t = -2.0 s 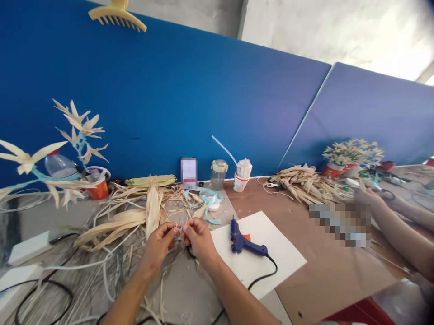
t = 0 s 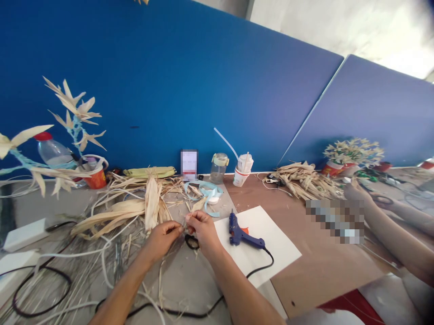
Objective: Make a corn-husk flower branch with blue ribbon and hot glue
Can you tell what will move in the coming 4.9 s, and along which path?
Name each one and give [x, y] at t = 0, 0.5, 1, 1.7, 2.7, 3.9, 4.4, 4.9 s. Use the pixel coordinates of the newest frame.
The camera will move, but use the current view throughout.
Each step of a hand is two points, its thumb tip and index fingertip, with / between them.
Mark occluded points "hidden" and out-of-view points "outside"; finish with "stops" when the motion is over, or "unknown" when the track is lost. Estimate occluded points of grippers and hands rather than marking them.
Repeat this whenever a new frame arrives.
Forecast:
thin craft stem: [184, 227] [182, 226] [184, 226] [183, 224] [186, 224] hidden [173, 224] [174, 224]
right hand: [187, 218]/[187, 220] [181, 222]/[181, 226] [184, 220]/[186, 225] [184, 219]/[186, 224] [191, 213]/[192, 218] [72, 163]/[95, 157] [103, 177]/[108, 185] [172, 149]/[169, 171]

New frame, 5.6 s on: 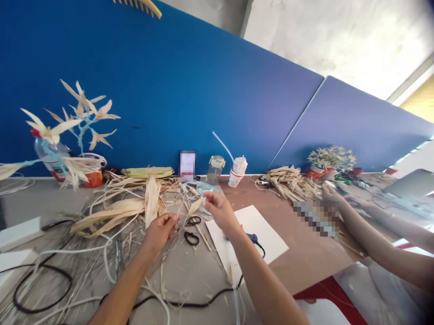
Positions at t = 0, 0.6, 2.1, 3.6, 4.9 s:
thin craft stem: [178, 219] [186, 222] [188, 221] [184, 219] [189, 224]
left hand: [181, 217]/[177, 225] [187, 221]/[182, 232] [188, 221]/[186, 223] [184, 217]/[180, 222] [191, 227]/[186, 234]
right hand: [201, 205]/[200, 201] [189, 212]/[190, 218] [189, 214]/[189, 216] [187, 218]/[184, 213] [191, 213]/[197, 223]

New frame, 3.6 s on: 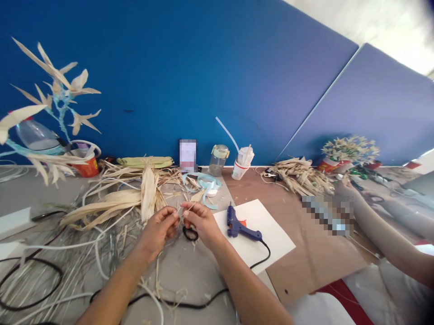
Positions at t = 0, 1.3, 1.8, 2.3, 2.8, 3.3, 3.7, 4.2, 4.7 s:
left hand: [181, 211]/[177, 216] [188, 222]/[184, 229] [187, 221]/[182, 227] [185, 217]/[179, 224] [185, 217]/[181, 214] [181, 213]/[177, 223] [175, 206]/[175, 218] [182, 212]/[178, 221] [180, 211]/[175, 211]
right hand: [184, 213]/[181, 207] [189, 207]/[196, 218] [190, 204]/[185, 214] [184, 212]/[184, 215] stops

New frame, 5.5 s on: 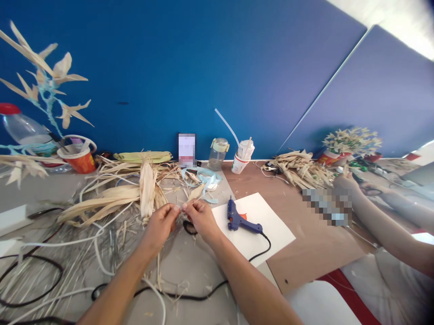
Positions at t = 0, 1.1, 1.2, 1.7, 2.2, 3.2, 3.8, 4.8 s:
black-handled scissors: [189, 227] [189, 227] [189, 227] [176, 231] [168, 226] [180, 223] [169, 235] [175, 222]
thin craft stem: [182, 209] [165, 206] [165, 206] [162, 206] [160, 206] [159, 206] [158, 205] [166, 204]
left hand: [181, 206]/[178, 217] [168, 200]/[162, 202] [166, 199]/[160, 201] [164, 199]/[158, 203] [164, 200]/[159, 204] [160, 200]/[156, 204] [158, 199]/[155, 203] [167, 201]/[166, 204]
right hand: [183, 204]/[185, 212] [199, 199]/[193, 196] [201, 197]/[197, 192] [192, 225]/[187, 211] [186, 218]/[179, 208] [194, 219]/[185, 204] [187, 225]/[186, 223] [169, 226]/[176, 227]

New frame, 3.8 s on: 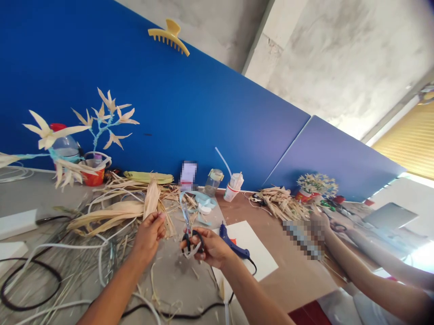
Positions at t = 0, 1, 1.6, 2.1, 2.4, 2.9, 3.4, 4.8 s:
black-handled scissors: [189, 235] [188, 228] [186, 229] [192, 221] [188, 229] [195, 232] stops
thin craft stem: [166, 219] [172, 219] [173, 219] [169, 217] [168, 217] [181, 227] [189, 231] [184, 228]
leaf-shaped corn husk piece with a long tail: hidden hidden hidden hidden [192, 219] [189, 227] [196, 225] [192, 225]
left hand: [169, 214]/[163, 217] [175, 217]/[171, 220] [176, 217]/[172, 220] [170, 215]/[168, 219] [169, 214]/[166, 218] [184, 224]/[179, 228] [190, 229]/[185, 232] [187, 228]/[180, 234]
right hand: [193, 237]/[189, 237] [176, 238]/[180, 241] [176, 238]/[178, 241] [188, 238]/[190, 225] [188, 246]/[187, 231] [197, 226]/[192, 218] [192, 231]/[189, 231] [203, 226]/[201, 213]

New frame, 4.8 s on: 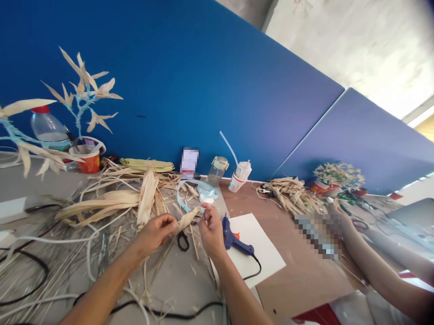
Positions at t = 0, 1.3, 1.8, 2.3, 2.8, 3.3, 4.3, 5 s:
thin craft stem: [178, 223] [180, 223] [180, 234] [180, 261] [179, 273] [178, 273] hidden hidden
left hand: [181, 223]/[174, 228] [181, 224]/[181, 221] [178, 239]/[183, 234] [174, 260]/[179, 256] [173, 267]/[183, 270] [176, 268]/[183, 267] [179, 224]/[181, 223] [168, 219]/[174, 220]
right hand: [200, 220]/[199, 206] [190, 223]/[188, 228] [179, 267]/[177, 264] [184, 252]/[178, 256] [194, 226]/[188, 220] [195, 223]/[190, 216] [198, 216]/[196, 212] [184, 232]/[180, 215]

